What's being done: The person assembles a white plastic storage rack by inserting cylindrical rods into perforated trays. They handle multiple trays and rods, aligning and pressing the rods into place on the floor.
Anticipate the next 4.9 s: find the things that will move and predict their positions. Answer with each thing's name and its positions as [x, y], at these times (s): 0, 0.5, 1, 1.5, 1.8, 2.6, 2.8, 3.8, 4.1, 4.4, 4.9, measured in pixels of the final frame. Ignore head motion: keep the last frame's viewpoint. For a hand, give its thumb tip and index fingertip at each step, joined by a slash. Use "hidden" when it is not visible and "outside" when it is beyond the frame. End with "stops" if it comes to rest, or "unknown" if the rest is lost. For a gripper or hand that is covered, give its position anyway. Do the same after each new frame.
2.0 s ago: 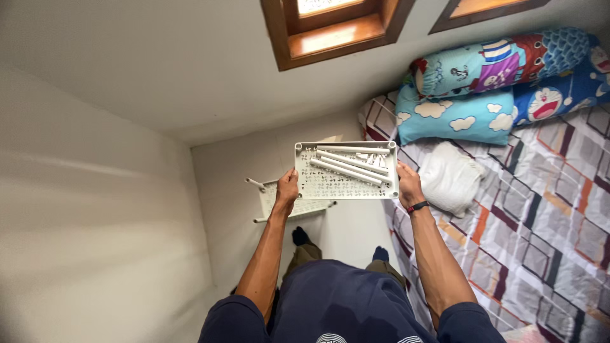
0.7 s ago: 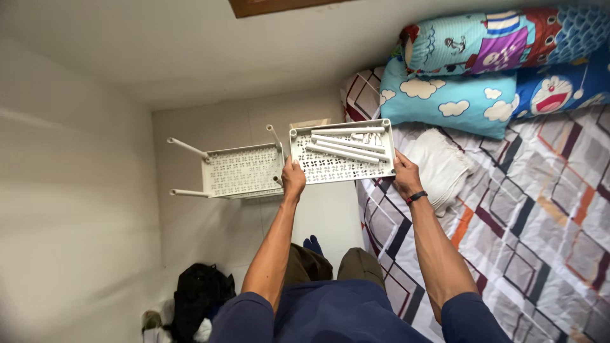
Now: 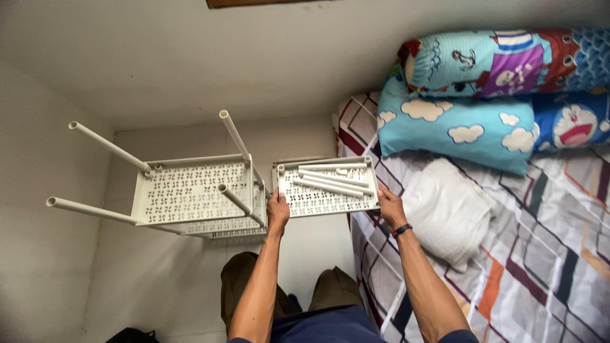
white perforated tray of loose rods: [326, 187] [324, 180] [322, 183] [314, 179] [311, 181] [310, 185] [310, 181] [282, 181] stops
white plastic rod: [237, 202] [237, 202] [237, 202] [237, 202] [237, 202] [237, 202] [237, 202] [237, 202] [237, 202] [251, 212] [249, 204]
left hand: [281, 193]/[278, 188] [285, 188]/[283, 186] [286, 192]/[280, 187] [288, 190]/[277, 183] [288, 193]/[280, 185] [291, 195]/[277, 189] [300, 198]/[292, 189] [266, 231]/[271, 224] [255, 226]/[256, 217] [263, 225]/[264, 219] [269, 214]/[268, 211]
right hand: [378, 189]/[373, 184] [367, 180]/[365, 174] [360, 189]/[356, 182] [349, 189]/[348, 183] [344, 194]/[342, 185] [340, 198]/[343, 188] [333, 191]/[339, 181] [285, 193]/[281, 188] [290, 200]/[279, 192] [280, 220]/[266, 206] [276, 202]/[264, 205]

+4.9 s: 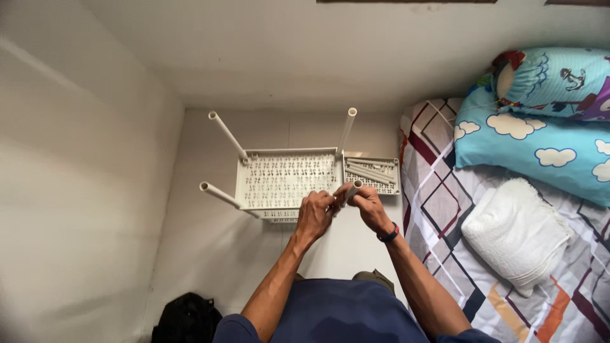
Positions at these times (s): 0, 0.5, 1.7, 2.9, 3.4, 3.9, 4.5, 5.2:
left hand: [335, 207]/[334, 203] [345, 209]/[338, 201] [347, 209]/[341, 204] [346, 210]/[338, 206] [348, 208]/[336, 208] [348, 209]/[338, 208] [347, 210]/[337, 209] [343, 208]/[334, 206]
right hand: [352, 196]/[339, 196] [343, 191]/[345, 202] [340, 185]/[347, 204] [336, 189]/[344, 205] [341, 197]/[344, 205] [341, 198]/[342, 205] [340, 198]/[341, 203] [336, 200]/[340, 205]

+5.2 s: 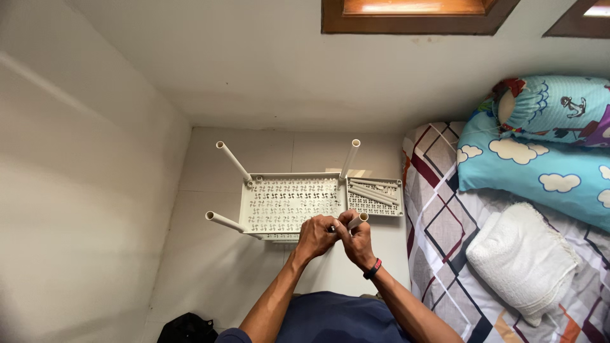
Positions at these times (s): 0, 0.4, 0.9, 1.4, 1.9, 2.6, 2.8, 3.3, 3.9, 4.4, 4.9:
white plastic rod: [353, 224] [353, 220] [356, 217] [354, 205] [305, 211] [298, 218] [298, 219] [299, 220] [291, 227] stops
left hand: [344, 229]/[335, 228] [347, 230]/[337, 229] [349, 230]/[342, 222] [321, 223]/[323, 215] [273, 212]/[277, 204] [265, 221]/[272, 214] [272, 220]/[274, 216] [284, 220]/[284, 211] [343, 167]/[348, 164] [343, 177]/[346, 172] [345, 178]/[344, 184]
right hand: [336, 222]/[340, 226] [337, 217]/[339, 225] [340, 209]/[340, 222] [375, 190]/[370, 186] [346, 213]/[345, 207] [332, 220]/[333, 218] [329, 222]/[333, 219] [334, 215]/[334, 213] [341, 153]/[342, 149] [343, 150]/[347, 163] [344, 149]/[346, 170]

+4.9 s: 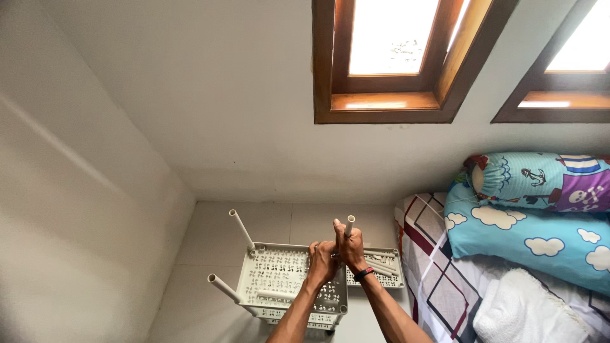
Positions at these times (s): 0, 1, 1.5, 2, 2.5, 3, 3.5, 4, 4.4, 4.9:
white plastic rod: [347, 232] [345, 236] [349, 236] [347, 238] [347, 237] [353, 235] [330, 228] [292, 277] [289, 291] [279, 262]
left hand: [340, 250]/[340, 256] [336, 252]/[340, 259] [332, 256]/[341, 259] [334, 255]/[342, 255] [333, 256]/[343, 253] [337, 254]/[344, 255] [314, 248]/[322, 243] [273, 267]/[268, 260] [281, 280]/[278, 275] [259, 303]/[252, 305]
right hand: [337, 222]/[341, 242] [338, 232]/[340, 246] [339, 229]/[343, 247] [341, 230]/[339, 239] [339, 236]/[338, 238] [340, 231]/[337, 235] [339, 243]/[337, 237] [313, 283]/[310, 276] [304, 293]/[302, 286] [337, 259]/[340, 249]

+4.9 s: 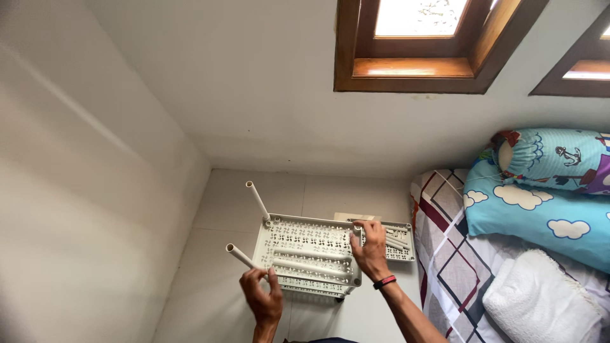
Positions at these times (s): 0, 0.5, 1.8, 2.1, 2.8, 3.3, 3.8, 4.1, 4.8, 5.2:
white plastic rod: [243, 258] [243, 258] [256, 256] [257, 256] [259, 255] [259, 258] [258, 260] [258, 256] [260, 253] [263, 247]
left hand: [273, 271]/[266, 273] [262, 270]/[252, 261] [271, 269]/[266, 260] [274, 269]/[270, 261] stops
right hand: [352, 234]/[356, 225] [307, 236]/[307, 229] [251, 255]/[268, 265] [252, 261]/[267, 269] [250, 260]/[269, 266] [250, 254]/[267, 267] [248, 258]/[264, 270] [245, 259]/[264, 266] [250, 255]/[259, 264] [247, 246]/[263, 261]

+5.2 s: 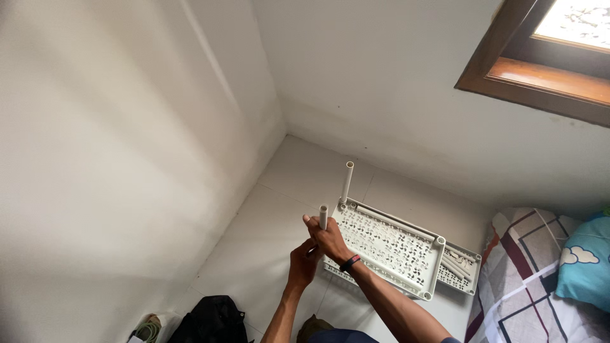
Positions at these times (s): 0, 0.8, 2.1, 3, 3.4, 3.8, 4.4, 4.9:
white plastic rod: [323, 223] [372, 233] [366, 252] [368, 253] hidden hidden hidden hidden
left hand: [323, 247]/[322, 238] [344, 236]/[346, 227] [350, 243]/[352, 238] [342, 199]/[341, 197] [340, 198]/[340, 193] [341, 199]/[341, 196] stops
right hand: [307, 216]/[318, 236] [411, 221]/[407, 223] [391, 263]/[392, 259] [333, 191]/[339, 179] [334, 178]/[336, 186] [335, 172]/[339, 191] [336, 176]/[339, 189] [333, 172]/[337, 188]

